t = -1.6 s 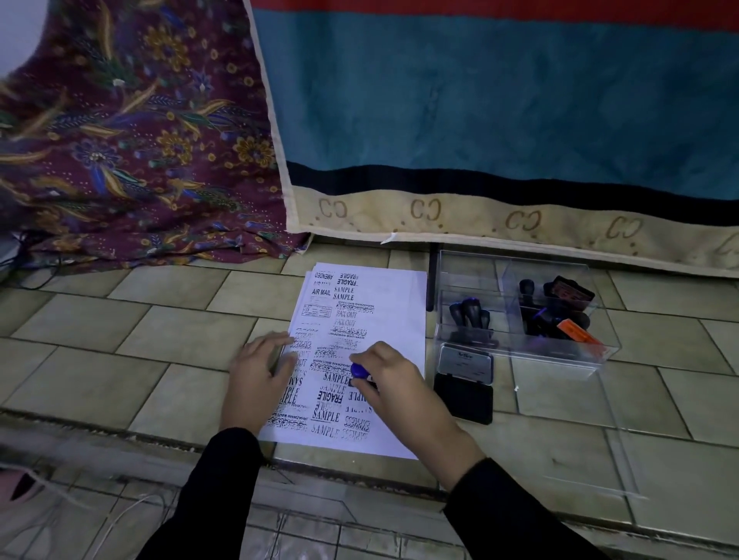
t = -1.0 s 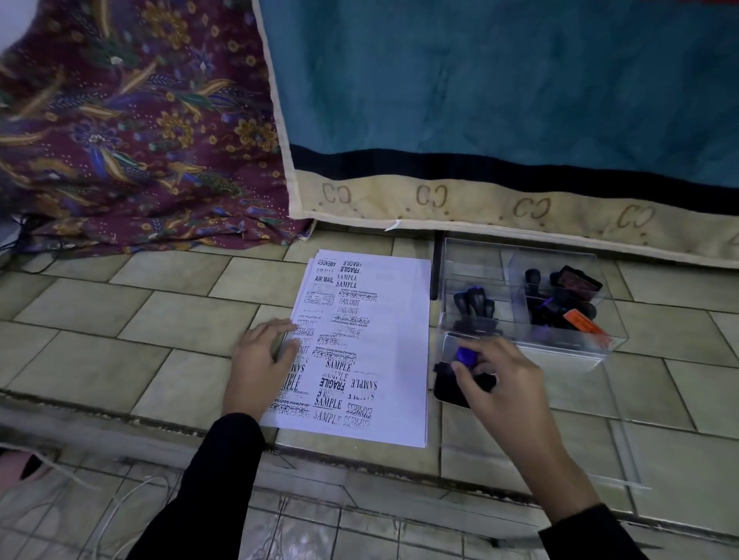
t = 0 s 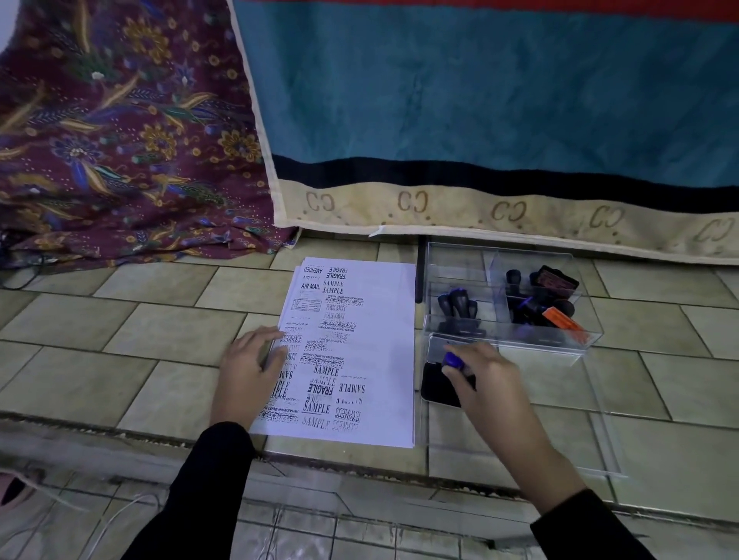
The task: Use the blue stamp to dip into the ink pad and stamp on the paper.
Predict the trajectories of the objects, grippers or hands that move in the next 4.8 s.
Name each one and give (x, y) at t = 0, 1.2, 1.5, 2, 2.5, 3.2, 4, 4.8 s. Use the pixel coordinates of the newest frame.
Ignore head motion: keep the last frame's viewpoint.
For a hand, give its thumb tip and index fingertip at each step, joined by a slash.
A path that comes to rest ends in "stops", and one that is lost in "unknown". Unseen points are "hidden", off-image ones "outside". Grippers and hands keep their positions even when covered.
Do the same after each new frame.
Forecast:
dark blue-topped rubber stamp: (451, 364) (351, 357) (361, 350) (467, 245) (449, 271) stops
blue rubber stamp with labelled cap: (514, 282) (514, 282) (514, 282) (514, 282) (514, 282) (519, 261) (524, 238) (456, 373)
right hand: (445, 372)/(443, 352) (350, 353)/(350, 347) (359, 351)/(358, 336) (469, 237)/(470, 231) (452, 262)/(454, 268) (510, 259)/(513, 261) (519, 235)/(528, 220) (440, 383)/(444, 363)

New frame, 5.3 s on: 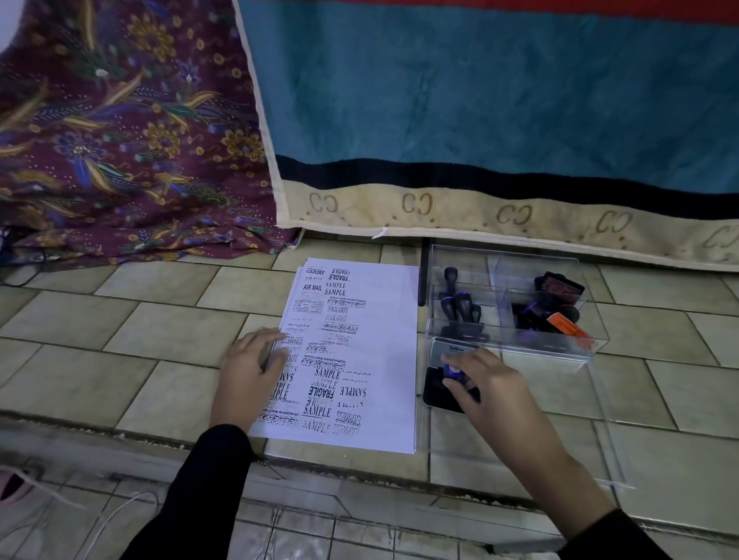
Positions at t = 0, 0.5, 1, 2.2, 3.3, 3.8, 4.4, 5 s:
blue rubber stamp with labelled cap: (453, 375) (359, 348) (376, 346) (463, 379) (366, 339) (357, 343) (357, 346) (469, 242)
right hand: (443, 384)/(439, 362) (356, 347)/(350, 327) (373, 346)/(369, 327) (451, 391)/(454, 374) (363, 336)/(366, 331) (355, 337)/(357, 334) (356, 343)/(358, 341) (465, 237)/(471, 220)

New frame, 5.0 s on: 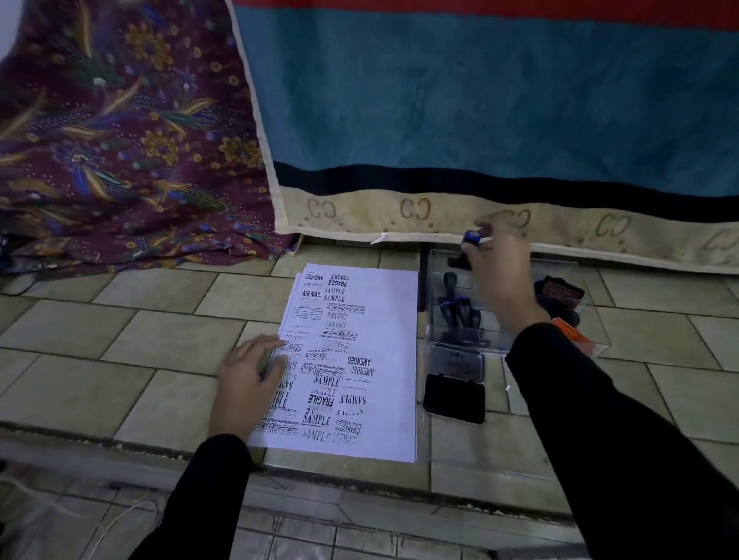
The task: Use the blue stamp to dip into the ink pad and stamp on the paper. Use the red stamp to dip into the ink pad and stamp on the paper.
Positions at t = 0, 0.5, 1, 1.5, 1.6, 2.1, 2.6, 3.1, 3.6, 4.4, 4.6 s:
blue rubber stamp with labelled cap: (468, 248) (475, 281) stops
red-topped rubber stamp: (560, 294) (560, 294) (554, 287) (549, 289) (546, 289) (539, 263) (468, 384) (458, 391) (448, 375) (368, 338) (369, 338)
right hand: (464, 242)/(470, 226) (475, 275)/(479, 275) (565, 265)/(570, 261) (549, 274)/(554, 273) (542, 277)/(551, 276) (535, 251)/(538, 243) (464, 378)/(454, 356) (448, 393)/(441, 370) (436, 373)/(438, 341) (364, 329)/(366, 314) (365, 332)/(369, 318)

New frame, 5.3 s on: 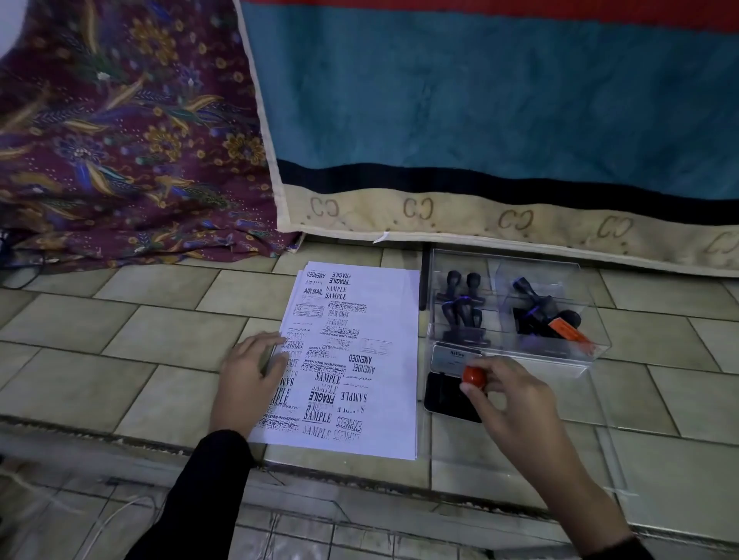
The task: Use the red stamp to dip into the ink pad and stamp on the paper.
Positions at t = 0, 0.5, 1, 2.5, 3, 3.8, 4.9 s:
red-topped rubber stamp: (470, 386) (460, 387) (462, 386) (374, 315) (373, 317) (435, 248) (453, 275)
right hand: (460, 390)/(462, 370) (449, 392)/(450, 372) (451, 394)/(450, 371) (369, 311)/(372, 298) (374, 308)/(379, 310) (433, 243)/(446, 230) (517, 248)/(518, 258)

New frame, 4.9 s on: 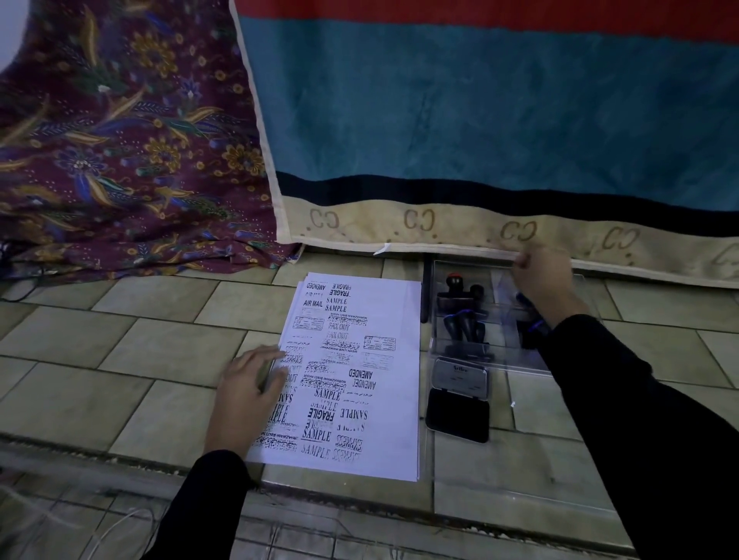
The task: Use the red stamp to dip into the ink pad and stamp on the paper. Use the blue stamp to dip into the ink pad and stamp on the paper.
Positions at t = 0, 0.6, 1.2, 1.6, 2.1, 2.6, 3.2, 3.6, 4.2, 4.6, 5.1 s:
light blue-topped rubber stamp: hidden (533, 282) (468, 392) (462, 406) (413, 335) (374, 318) (410, 312) (467, 401) (461, 406) (462, 406) (439, 358)
right hand: (520, 259)/(521, 269) (525, 281)/(533, 271) (453, 402)/(461, 384) (450, 418)/(453, 399) (415, 337)/(408, 318) (376, 313)/(372, 304) (416, 310)/(415, 295) (457, 408)/(458, 389) (454, 417)/(452, 397) (455, 418)/(456, 405) (433, 359)/(436, 346)

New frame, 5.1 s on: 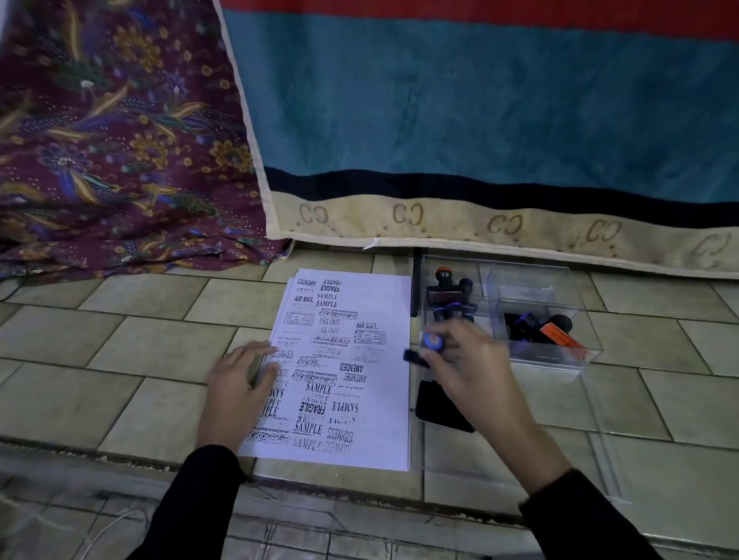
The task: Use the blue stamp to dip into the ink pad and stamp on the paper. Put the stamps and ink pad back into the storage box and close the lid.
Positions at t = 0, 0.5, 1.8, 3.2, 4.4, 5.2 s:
light blue-topped rubber stamp: (426, 348) (370, 301) (452, 248) hidden (478, 289) (478, 289)
black ink pad with hinged lid: (440, 401) (440, 401) (440, 401) (440, 401) (457, 402) (457, 416)
left hand: (275, 364)/(276, 353) (274, 363)/(276, 352) (275, 364)/(277, 352) (274, 365)/(275, 351) (277, 364)/(275, 350) (288, 358)/(292, 340)
right hand: (422, 351)/(425, 338) (372, 295)/(368, 287) (451, 246)/(465, 231) (477, 283)/(475, 287) (472, 372)/(472, 364) (465, 436)/(452, 393)

